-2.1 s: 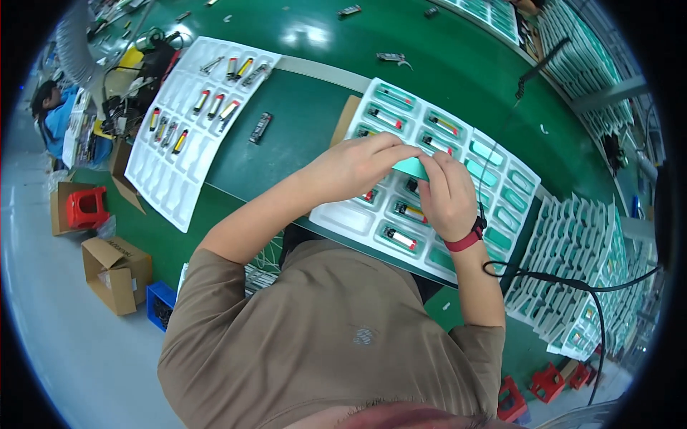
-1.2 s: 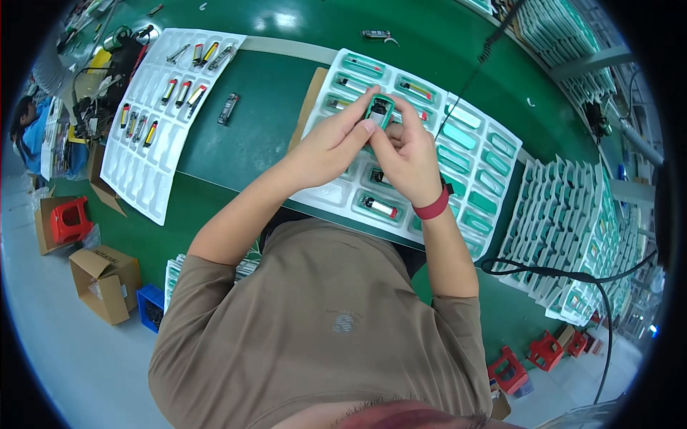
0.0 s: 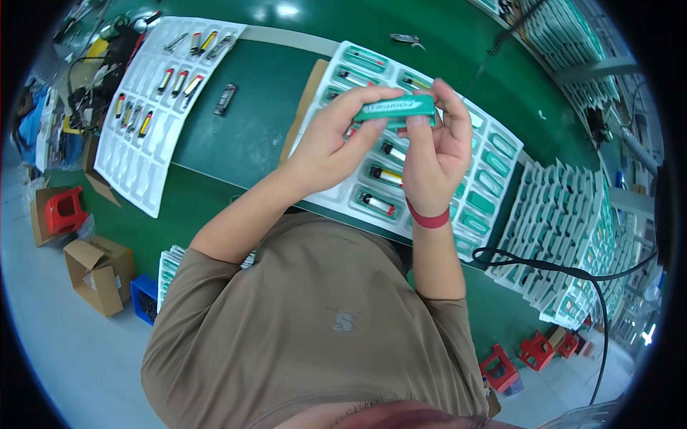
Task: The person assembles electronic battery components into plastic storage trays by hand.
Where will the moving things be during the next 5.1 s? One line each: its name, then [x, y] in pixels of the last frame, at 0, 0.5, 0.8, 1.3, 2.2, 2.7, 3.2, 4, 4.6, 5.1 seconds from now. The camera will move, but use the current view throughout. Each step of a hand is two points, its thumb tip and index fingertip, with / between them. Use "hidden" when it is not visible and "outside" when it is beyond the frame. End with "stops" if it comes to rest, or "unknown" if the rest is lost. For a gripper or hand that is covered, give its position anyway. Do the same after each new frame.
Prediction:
green plastic casing: [396, 110] [319, 184] stops
green plastic casing: [476, 120] [476, 120] [476, 120] [481, 112] [462, 100] [477, 98] [493, 110] [470, 114] stops
green plastic casing: [474, 142] [474, 142] [474, 142] [474, 142] [474, 142] [474, 142] [474, 142] [474, 142] [474, 142] [464, 120]
battery module with red tip: [404, 39] [404, 39] [433, 40] [530, 111] [483, 96] [489, 99] [481, 105] [472, 112] stops
battery module with red tip: outside outside outside outside outside outside outside outside [486, 27] [512, 132]
left hand: [375, 127]/[392, 98] [275, 152]/[276, 136] [357, 119]/[366, 107] [463, 120]/[460, 109] [456, 118]/[464, 100] [450, 100]/[466, 94] [457, 104]/[480, 97] [445, 140]/[447, 136] [453, 128]/[460, 128] [453, 102]/[468, 109]
right hand: [411, 116]/[421, 89] [321, 139]/[305, 133] [435, 44]/[426, 32] [525, 117]/[521, 109] [471, 111]/[478, 104] [473, 113]/[478, 99] [486, 121]/[496, 105] [481, 115]/[480, 107] [478, 32]/[479, 21] [504, 143]/[506, 128]

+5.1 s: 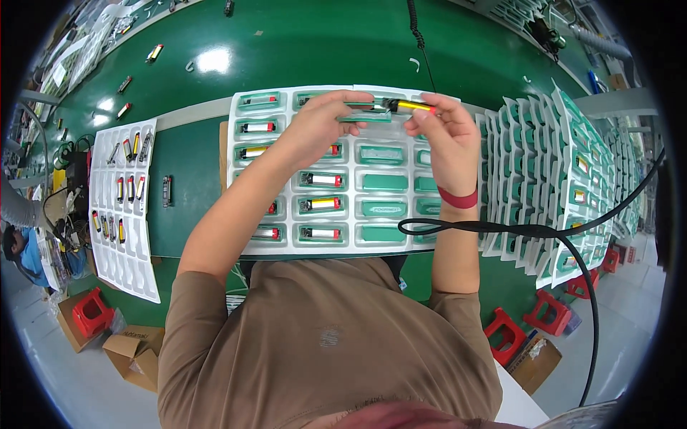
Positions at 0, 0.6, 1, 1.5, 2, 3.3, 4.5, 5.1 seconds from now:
green plastic casing: [365, 116] [365, 113] [371, 112] [387, 118] [387, 129] stops
green plastic casing: [382, 154] [382, 154] [382, 154] [382, 154] [382, 154] [366, 143] [379, 133] [395, 150]
battery module with red tip: [410, 106] [366, 112] [371, 109] [380, 120] [387, 128] stops
battery module with red tip: [167, 191] [167, 191] [167, 191] [167, 191] hidden [389, 146] hidden [394, 146]
left hand: [349, 102]/[371, 99] [345, 81]/[376, 98] [365, 114]/[377, 100] [366, 121]/[387, 101] [207, 146]/[197, 137] [367, 155]/[376, 123] [366, 139]/[379, 123] [375, 159]/[391, 144]
right hand: [417, 118]/[414, 100] [388, 110]/[393, 102] [394, 107]/[403, 90] [397, 124]/[405, 105] [406, 127]/[408, 119] [412, 149]/[411, 135] [391, 144]/[395, 123] [407, 154]/[409, 145]

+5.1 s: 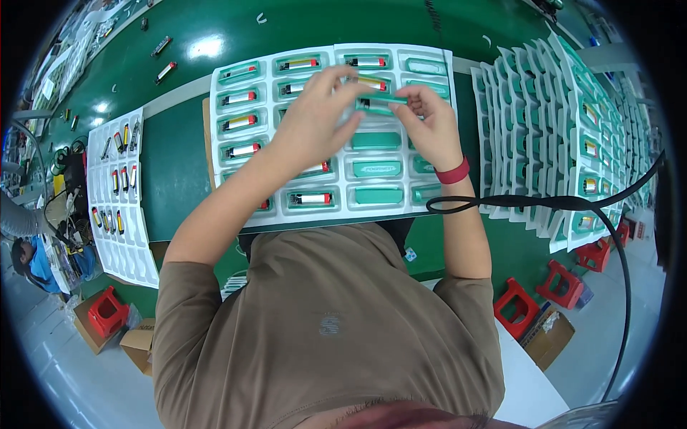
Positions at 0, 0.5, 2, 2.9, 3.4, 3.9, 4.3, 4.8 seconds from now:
green plastic casing: [381, 106] [364, 117] stops
green plastic casing: [376, 140] [376, 140] [316, 83] [272, 112] [146, 253] [142, 266] [220, 126] [316, 105]
battery module with red tip: [380, 103] [365, 117] stops
battery module with red tip: hidden outside [326, 76] [268, 89] [169, 188] [139, 233] stops
battery module with red tip: [165, 72] [165, 72] [165, 72] [165, 72] [165, 72] [226, 45] [144, 126] [242, 115]
left hand: [360, 118]/[376, 101] [346, 136]/[351, 127] [281, 65]/[320, 64] [294, 109]/[286, 84] [127, 235]/[120, 233] [130, 250]/[127, 255] [182, 113]/[220, 113] [274, 77]/[317, 88]
right hand: [397, 111]/[397, 102] outside [349, 63]/[354, 53] [330, 78]/[329, 63] [358, 85]/[355, 79] [241, 44]/[238, 43] [295, 84]/[284, 68] [346, 108]/[335, 99]

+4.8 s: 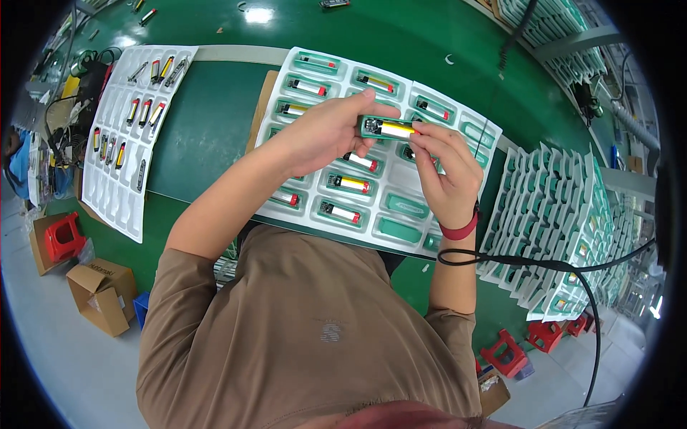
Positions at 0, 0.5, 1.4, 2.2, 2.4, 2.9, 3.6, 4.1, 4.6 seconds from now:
green plastic casing: [386, 129] [391, 138] [410, 154] [417, 145] [426, 149] [454, 220] [423, 224] [440, 139] [434, 138]
battery module with red tip: [391, 129] [400, 138] hidden hidden hidden hidden [441, 220] [494, 165] hidden
left hand: [370, 88]/[395, 115] [382, 140]/[402, 126] [368, 146]/[411, 135] [397, 154]/[435, 116] [402, 155]/[436, 121] [433, 208]/[479, 188] [390, 203]/[452, 169] [422, 151]/[444, 93] [417, 135]/[439, 96]
right hand: [418, 147]/[416, 136] [418, 146]/[422, 127] [424, 165]/[432, 143] [421, 161]/[440, 117] [418, 161]/[442, 124] [465, 216]/[495, 199] [411, 222]/[433, 258] [441, 141]/[447, 117] [441, 141]/[454, 106]

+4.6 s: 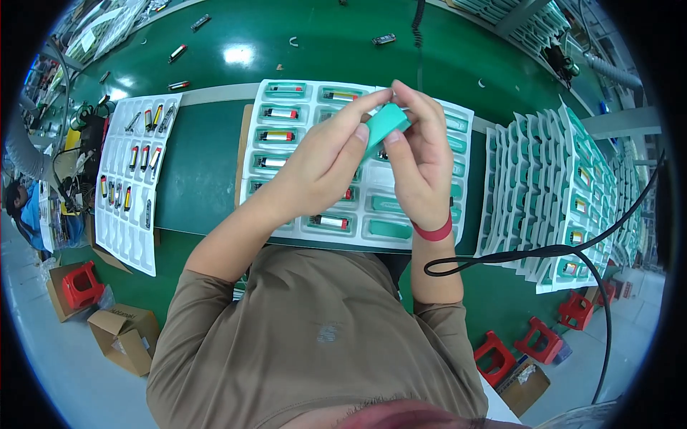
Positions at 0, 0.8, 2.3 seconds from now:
left hand: [363, 128]/[379, 89] [374, 140]/[394, 112] [371, 223]/[371, 211]
right hand: [391, 129]/[395, 94] [400, 139]/[408, 112] [381, 177]/[370, 173]

